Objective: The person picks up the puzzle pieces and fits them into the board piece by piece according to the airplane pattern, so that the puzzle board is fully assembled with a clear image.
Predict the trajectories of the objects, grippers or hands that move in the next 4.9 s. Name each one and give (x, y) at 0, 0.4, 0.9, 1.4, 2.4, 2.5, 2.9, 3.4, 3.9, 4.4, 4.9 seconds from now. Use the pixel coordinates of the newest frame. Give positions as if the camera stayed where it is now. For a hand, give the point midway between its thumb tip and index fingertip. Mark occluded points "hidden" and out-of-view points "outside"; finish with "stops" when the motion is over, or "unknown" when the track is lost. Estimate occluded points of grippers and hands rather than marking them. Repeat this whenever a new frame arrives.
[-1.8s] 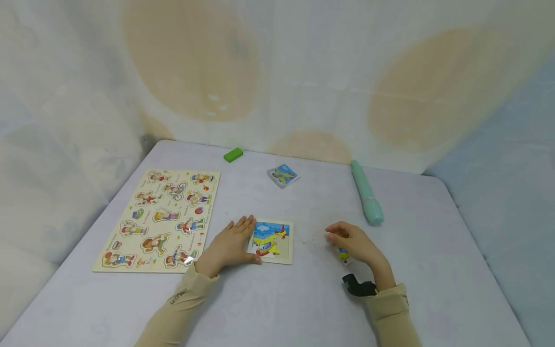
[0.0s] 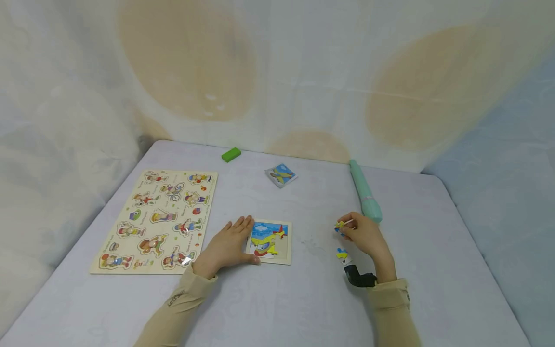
blue and yellow puzzle piece: (340, 227) (301, 224) (284, 237) (282, 241) stops
yellow, blue and white puzzle piece: (343, 255) (343, 255) (343, 255) (343, 255) (343, 255) (343, 255) (343, 255) (344, 254) (349, 250) (340, 233) (317, 227)
right hand: (341, 226) (305, 223) (284, 236) (282, 238) (297, 230) (303, 231) (333, 237) (342, 251) (342, 249) (339, 232) (317, 221)

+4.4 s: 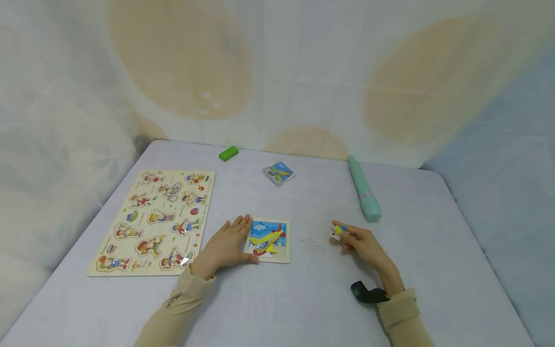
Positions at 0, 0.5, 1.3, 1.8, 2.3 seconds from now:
yellow, blue and white puzzle piece: (338, 231) (315, 225) (292, 236) (282, 248) hidden
right hand: (338, 230) (316, 220) (294, 230) (283, 243) unknown

